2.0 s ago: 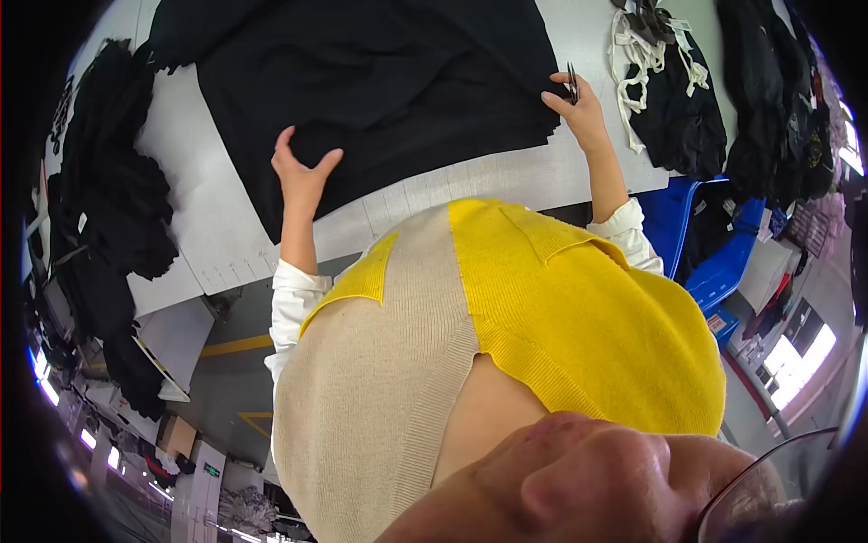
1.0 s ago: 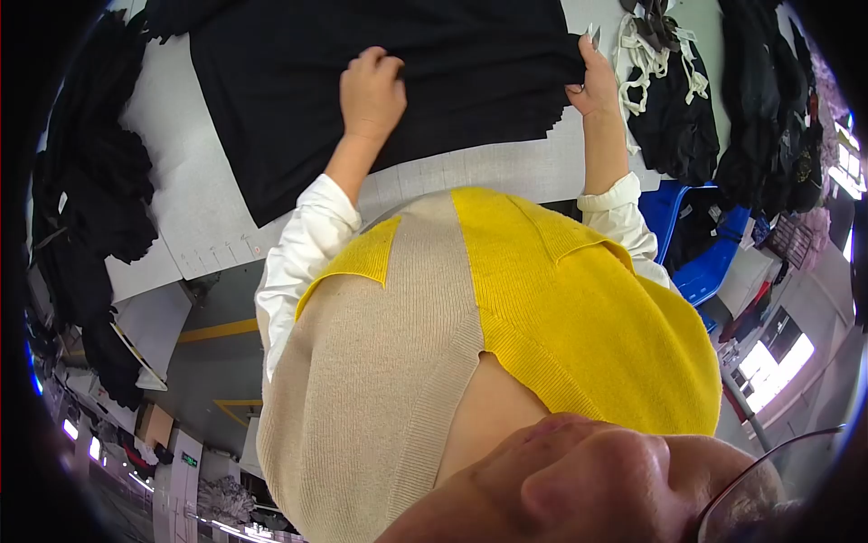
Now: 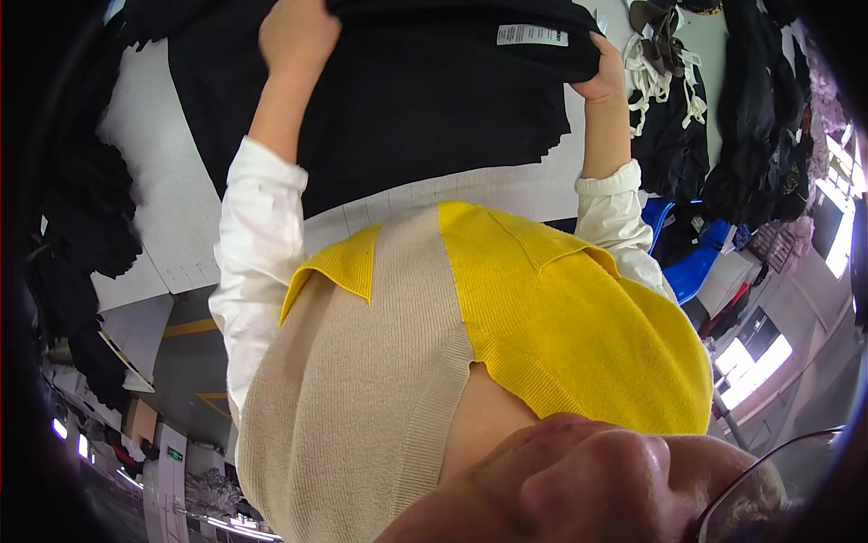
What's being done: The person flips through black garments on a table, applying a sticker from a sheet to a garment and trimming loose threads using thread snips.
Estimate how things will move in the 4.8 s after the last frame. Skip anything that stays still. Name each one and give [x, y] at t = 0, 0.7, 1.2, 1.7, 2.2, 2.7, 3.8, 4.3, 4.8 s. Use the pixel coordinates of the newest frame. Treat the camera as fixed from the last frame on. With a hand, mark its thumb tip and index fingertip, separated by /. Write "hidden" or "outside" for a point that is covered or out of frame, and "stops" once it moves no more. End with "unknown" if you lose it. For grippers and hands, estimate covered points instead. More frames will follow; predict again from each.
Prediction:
black thread snips: [599, 24] [583, 120] outside outside [583, 100] [574, 119] [581, 109] [583, 104] [577, 70]
black T-shirt: [434, 27] [369, 75] [367, 52] [345, 32] hidden hidden hidden hidden hidden
black T-shirt: hidden hidden outside outside [371, 73] [379, 81] [381, 71] [376, 67] [372, 37]
left hand: [313, 18]/outside [239, 223]/[235, 205] [249, 218]/[237, 198] [248, 220]/[229, 192] [237, 157]/[253, 136] [303, 170]/[293, 147] [510, 118]/[502, 112] [531, 159]/[527, 146] [511, 64]/[525, 41]
right hand: [583, 30]/[564, 19] [562, 130]/[566, 121] outside outside [563, 106]/[560, 100] [555, 128]/[557, 114] [559, 114]/[561, 105] [563, 115]/[562, 101] [565, 78]/[566, 64]

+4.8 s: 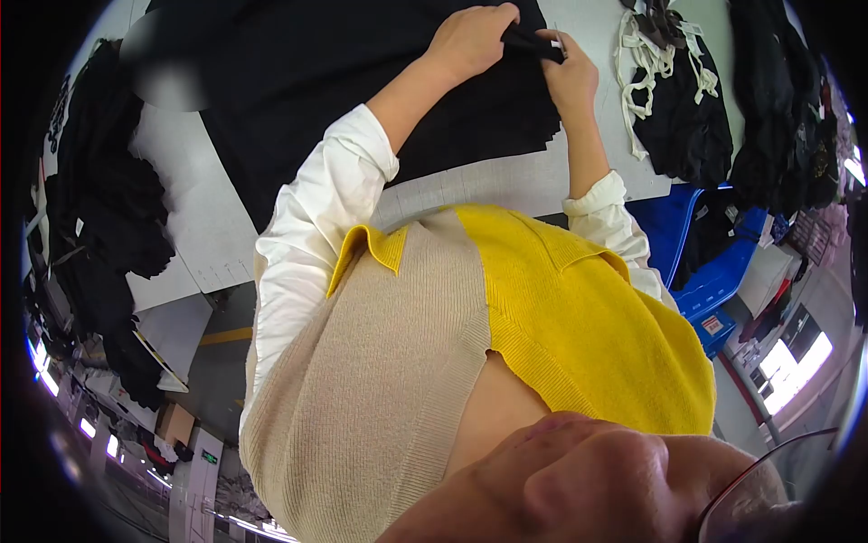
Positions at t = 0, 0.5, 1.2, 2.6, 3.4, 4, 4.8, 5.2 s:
black thread snips: [557, 48] [577, 7] [567, 12] [569, 107] hidden [561, 85] [568, 97] [571, 82]
black T-shirt: [366, 48] [363, 36] [366, 57] [364, 74] [353, 64] hidden hidden hidden
black T-shirt: hidden hidden hidden hidden outside [369, 65] [376, 85] [372, 79]
left hand: [492, 52]/[503, 29] [476, 2]/outside [486, 45]/[483, 42] [256, 228]/[253, 214] [288, 179]/[272, 154] [208, 181]/[241, 142] [386, 150]/[383, 135] [401, 130]/[397, 125]
right hand: [547, 57]/[546, 43] [559, 12]/[539, 3] [552, 12]/[525, 0] [568, 111]/[563, 98] unknown

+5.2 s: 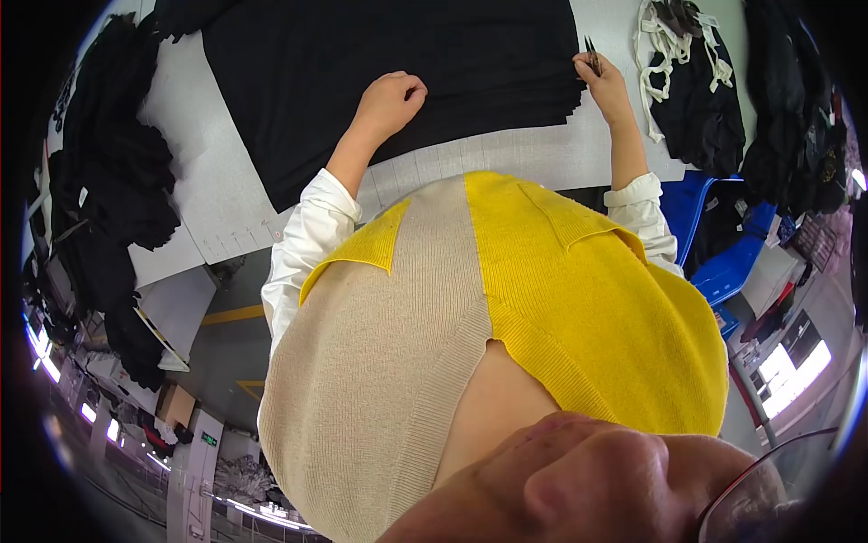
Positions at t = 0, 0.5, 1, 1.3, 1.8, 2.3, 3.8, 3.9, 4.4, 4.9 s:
black thread snips: [593, 58] [580, 51] [595, 11] outside outside outside hidden hidden [559, 19] [585, 65]
black T-shirt: [393, 48] [391, 35] outside [372, 7] [386, 32] [374, 34] [376, 34] [376, 34] hidden hidden
black T-shirt: hidden hidden hidden hidden hidden hidden outside outside [378, 45] [396, 57]
left hand: [424, 93]/[419, 90] [423, 64]/[417, 67] outside outside [490, 12]/[487, 9] [463, 36]/[466, 22] [299, 148]/[297, 143] [299, 146]/[298, 140] [228, 146]/[250, 118] [288, 146]/[285, 131]
right hand: [576, 64]/[573, 60] [566, 63]/[572, 57] [573, 17]/[568, 7] outside outside outside unknown

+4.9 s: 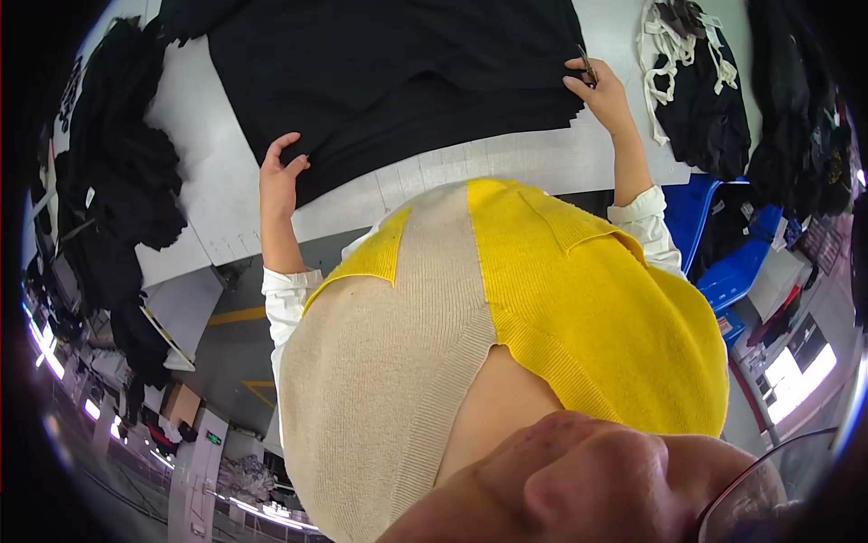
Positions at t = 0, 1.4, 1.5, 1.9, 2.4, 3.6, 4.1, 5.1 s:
black thread snips: [587, 68] [600, 30] [606, 30] [607, 49] [607, 70] outside hidden [599, 44]
black T-shirt: [400, 61] [432, 42] [420, 47] [401, 42] [396, 41] [384, 35] [384, 35] hidden
black T-shirt: hidden hidden hidden hidden hidden outside outside [402, 50]
left hand: [292, 150]/[290, 135] [291, 80]/[296, 55] [249, 99]/[246, 88] [202, 100]/[215, 90] [254, 199]/[248, 170] [291, 159]/[287, 156] [291, 160]/[287, 156] [259, 89]/[248, 89]
right hand: [572, 81]/[572, 72] [581, 41]/[575, 30] [589, 33]/[582, 22] [583, 13]/[578, 3] [595, 84]/[596, 73] outside outside [579, 52]/[575, 45]

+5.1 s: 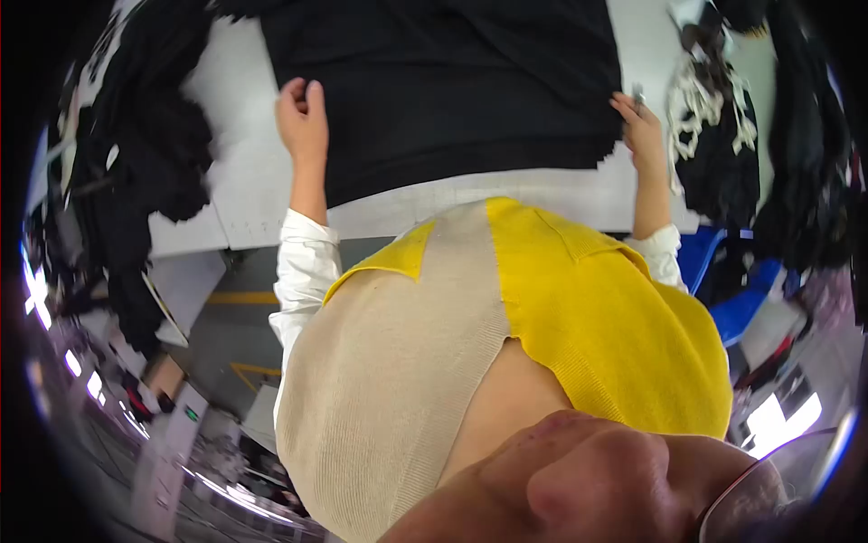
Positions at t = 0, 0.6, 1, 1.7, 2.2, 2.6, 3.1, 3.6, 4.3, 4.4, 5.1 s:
black thread snips: [637, 99] [640, 93] [644, 76] outside hidden outside [621, 95] [630, 92] [625, 68] [628, 91] [637, 115]
black T-shirt: [448, 68] [460, 54] [435, 60] [427, 66] [427, 66] [427, 66] hidden hidden hidden hidden hidden
black T-shirt: hidden hidden hidden outside outside outside [452, 51] [450, 72] [442, 85] [442, 92] [452, 94]
left hand: [316, 86]/[303, 83] [304, 12]/[304, 3] [325, 169]/[321, 177] [322, 161]/[318, 171] [320, 162]/[316, 172] [326, 138]/[320, 145] [337, 114]/[340, 109] [310, 163]/[314, 159] [292, 165]/[302, 162] [289, 171]/[302, 168] [292, 177]/[292, 173]
right hand: [619, 104]/[615, 96] [626, 104]/[625, 107] [628, 78]/[630, 83] outside unknown

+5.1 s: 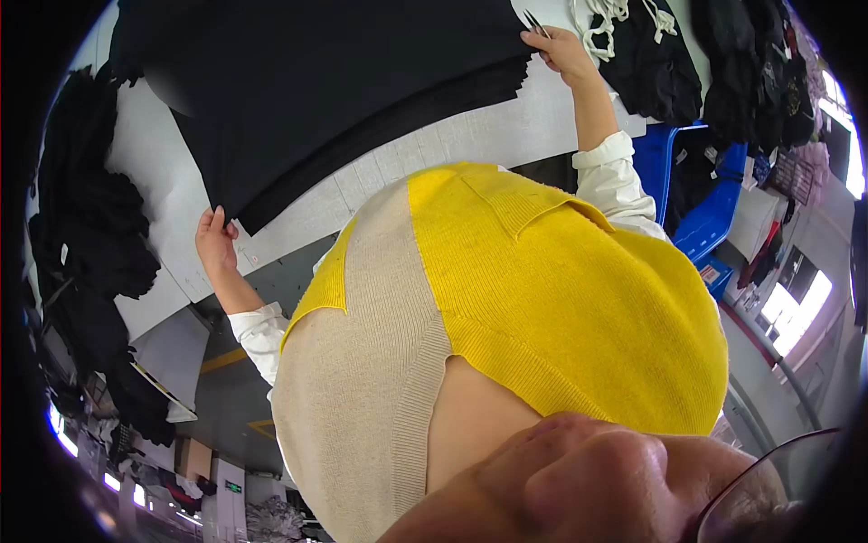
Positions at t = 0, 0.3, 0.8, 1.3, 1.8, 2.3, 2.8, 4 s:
black thread snips: [537, 27] [558, 9] outside hidden [543, 17] [527, 1] outside outside
black T-shirt: [346, 75] [336, 58] [319, 43] [319, 43] hidden hidden hidden hidden
black T-shirt: hidden hidden outside outside [349, 59] [334, 70] [345, 47] [320, 40]
left hand: [221, 210]/[220, 207] [236, 172]/[224, 161] [272, 159]/[257, 132] [271, 157]/[255, 130] [211, 173]/[234, 154] [244, 129]/[248, 137] [216, 167]/[219, 165] [266, 154]/[247, 132]
right hand: [521, 37]/[528, 46] [537, 22]/[542, 30] outside unknown

